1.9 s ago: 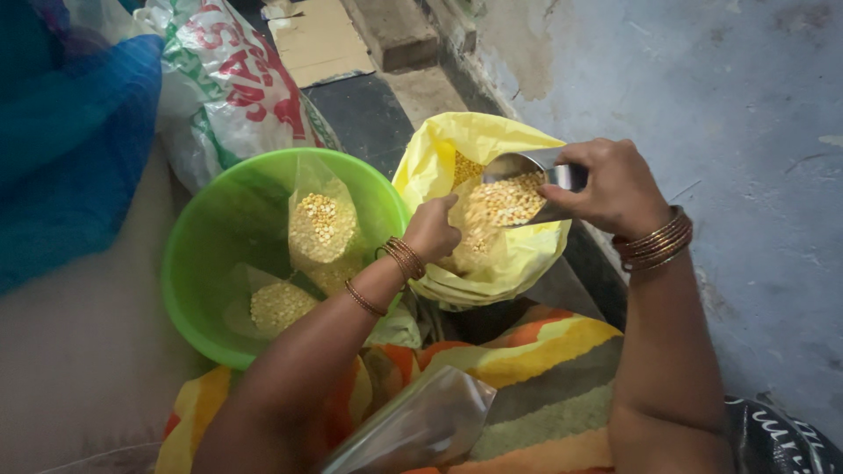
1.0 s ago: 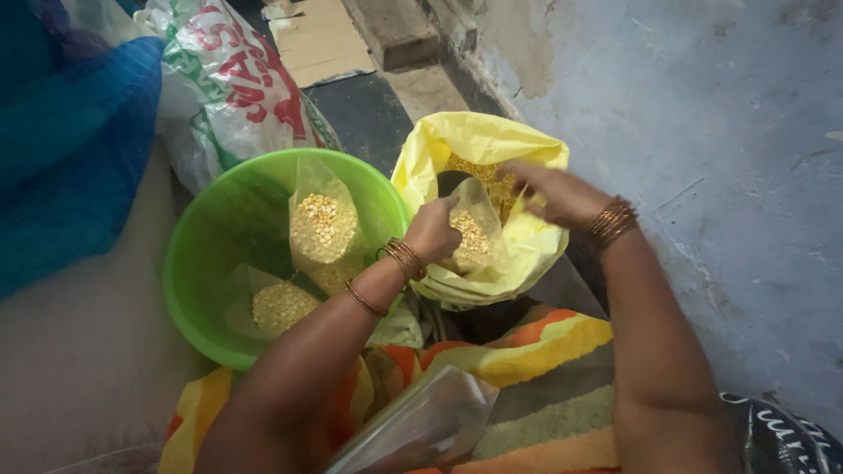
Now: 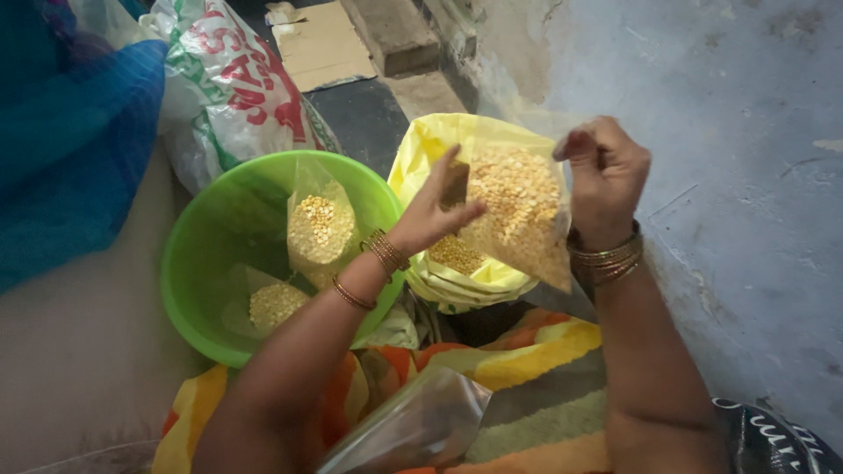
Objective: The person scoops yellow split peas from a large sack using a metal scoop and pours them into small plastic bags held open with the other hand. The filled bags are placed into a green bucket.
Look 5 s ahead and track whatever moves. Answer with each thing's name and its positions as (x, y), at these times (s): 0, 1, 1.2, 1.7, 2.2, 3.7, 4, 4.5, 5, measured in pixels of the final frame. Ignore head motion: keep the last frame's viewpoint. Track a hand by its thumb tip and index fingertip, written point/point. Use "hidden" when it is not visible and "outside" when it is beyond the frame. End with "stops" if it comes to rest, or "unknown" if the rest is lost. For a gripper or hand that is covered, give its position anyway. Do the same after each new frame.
small clear plastic bag: (516, 204) (319, 251) (255, 240) (252, 269) (270, 260) stops
stack of empty clear plastic bags: (415, 424) (409, 433) (398, 444) (380, 449) (425, 449) hidden (395, 423) (462, 373) (676, 341)
left hand: (483, 210)/(455, 145) (426, 401)/(416, 385) (433, 410)/(430, 380) (419, 399)/(418, 371) (331, 354)/(305, 327) (329, 371)/(319, 344) (315, 372)/(297, 338) (175, 423)/(116, 427) (376, 460)/(355, 436)
right hand: (574, 127)/(562, 151) (393, 122)/(376, 169) (244, 140)/(248, 166) (304, 305)/(275, 270) (495, 367)/(489, 331) (464, 444)/(451, 445) (452, 399)/(441, 397) (496, 326)/(477, 327) (761, 299)/(733, 285)

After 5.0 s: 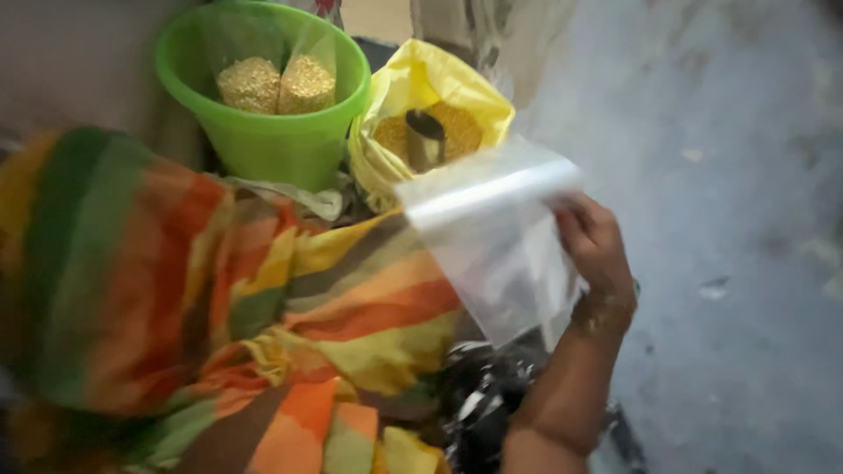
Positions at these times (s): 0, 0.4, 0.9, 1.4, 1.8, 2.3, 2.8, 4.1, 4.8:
stack of empty clear plastic bags: (494, 237) (653, 386) (462, 311) (243, 181) (198, 210) (228, 218) (227, 202) (181, 206) (202, 204)
left hand: (222, 265)/(215, 256) (225, 276)/(229, 268) (123, 224)/(141, 224) (133, 162)/(144, 160) (136, 197)/(123, 174) (138, 203)/(138, 193) (201, 163)/(203, 152) (252, 228)/(258, 221) (260, 222)/(265, 224)
right hand: (555, 210)/(542, 199) (660, 310)/(652, 303) (542, 288)/(543, 287) (230, 249)/(224, 227) (249, 255)/(245, 242) (295, 187)/(300, 186) (286, 195)/(286, 178) (262, 208)/(258, 186) (273, 191)/(271, 187)

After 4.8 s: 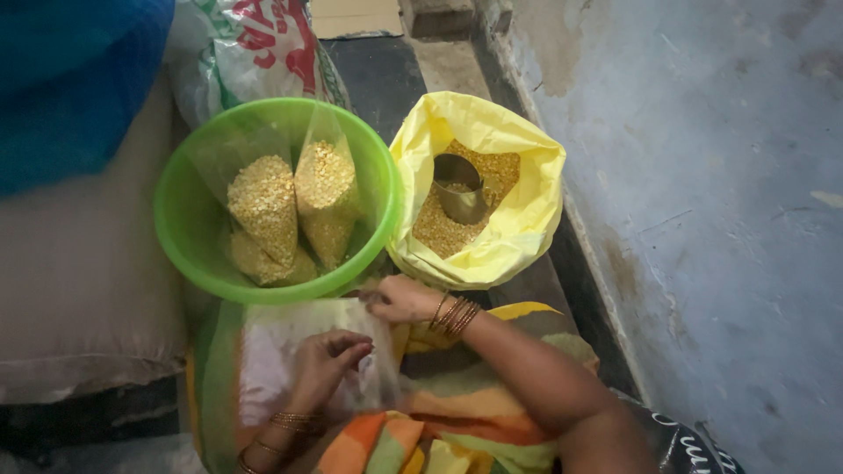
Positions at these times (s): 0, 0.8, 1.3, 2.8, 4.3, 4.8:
stack of empty clear plastic bags: (314, 362) (401, 290) stops
small clear plastic bag: (345, 349) (399, 80) (432, 138) (465, 134) (464, 199) (468, 196)
left hand: (365, 346)/(369, 343) (337, 33)/(353, 54) (424, 110)/(419, 115) (449, 137)/(436, 128) (458, 176)/(477, 158) (451, 164)/(462, 162)
right hand: (369, 311)/(362, 297) (451, 214)/(448, 210) (393, 189)/(401, 160) (500, 142)/(493, 142) (471, 180)/(466, 161) (489, 178)/(488, 173)

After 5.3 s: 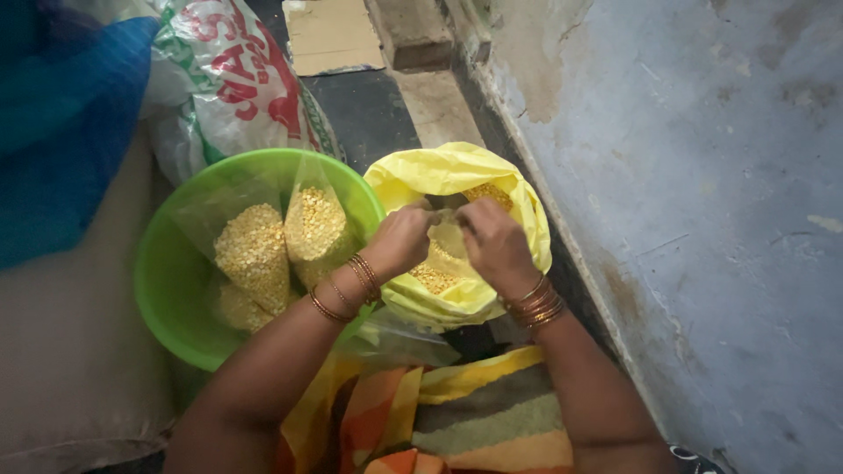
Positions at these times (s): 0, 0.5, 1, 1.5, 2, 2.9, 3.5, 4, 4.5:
metal scoop: (448, 224) (448, 224) (448, 224) (440, 222) (484, 190) (447, 218) (492, 269) (471, 271) (477, 254)
small clear plastic bag: (445, 250) (447, 262) (439, 277) (441, 272) (441, 265) (447, 264) (445, 267) (446, 263) (448, 261)
left hand: (418, 231)/(443, 222) (433, 256)/(452, 232) (416, 266)/(440, 268) (420, 254)/(459, 250) (421, 246)/(453, 226) (424, 251)/(454, 237) (430, 245)/(444, 228) (438, 245)/(451, 219) (431, 248)/(449, 221)
right hand: (466, 230)/(462, 221) (436, 294)/(431, 271) (478, 175)/(480, 148) (470, 241)/(476, 229) (464, 218)/(469, 214) (485, 203)/(486, 216) (531, 218)/(540, 226) (474, 249)/(500, 237) (491, 238)/(516, 228)

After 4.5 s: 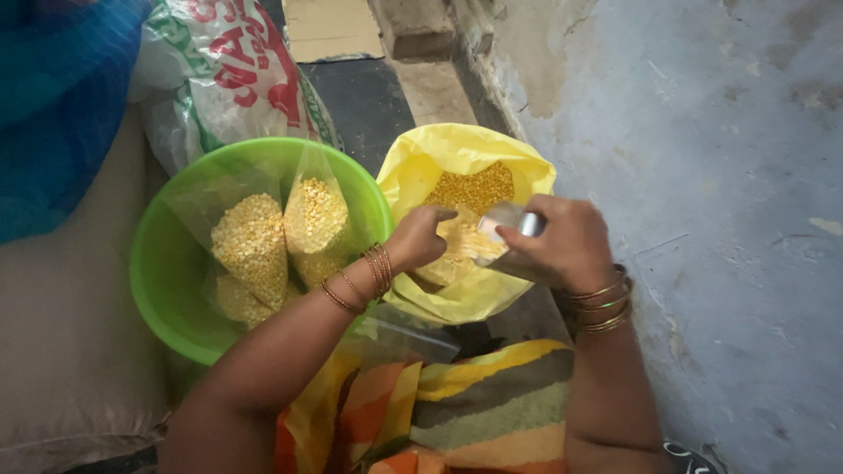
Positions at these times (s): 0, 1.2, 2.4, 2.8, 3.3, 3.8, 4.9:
metal scoop: (514, 241) (448, 209) (537, 212) (535, 205) (479, 194) (471, 198) (529, 184)
right hand: (501, 230)/(526, 221) (443, 226)/(447, 215) (512, 243)/(529, 227) (506, 241)/(525, 228) (493, 189)/(511, 185) (459, 214)/(464, 213) (515, 220)/(530, 198)

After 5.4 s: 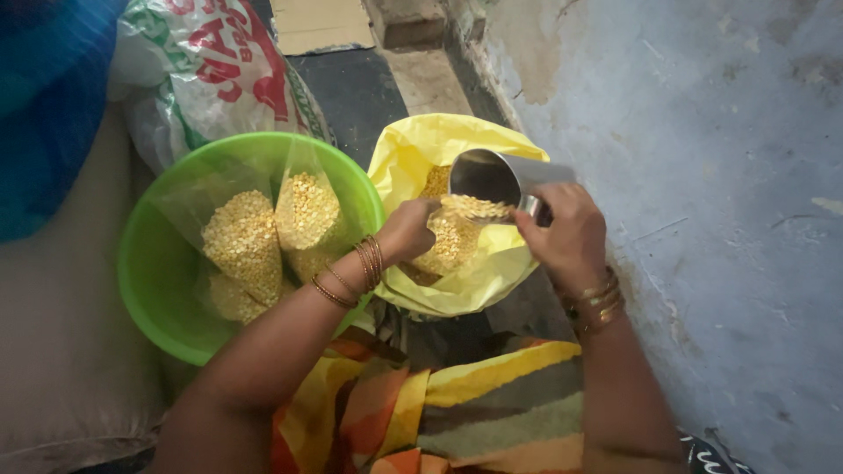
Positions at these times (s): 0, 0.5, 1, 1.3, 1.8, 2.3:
metal scoop: (508, 184) (454, 204) stops
left hand: (423, 231)/(440, 202) (422, 231)/(442, 202) (427, 231)/(443, 207) (430, 237)/(439, 219) (424, 231)/(444, 202) (433, 241)/(445, 210)
right hand: (517, 214)/(530, 192) (509, 183)/(518, 151) (442, 243)/(435, 226) (431, 236)/(430, 231) (459, 234)/(450, 233) (437, 236)/(442, 233)

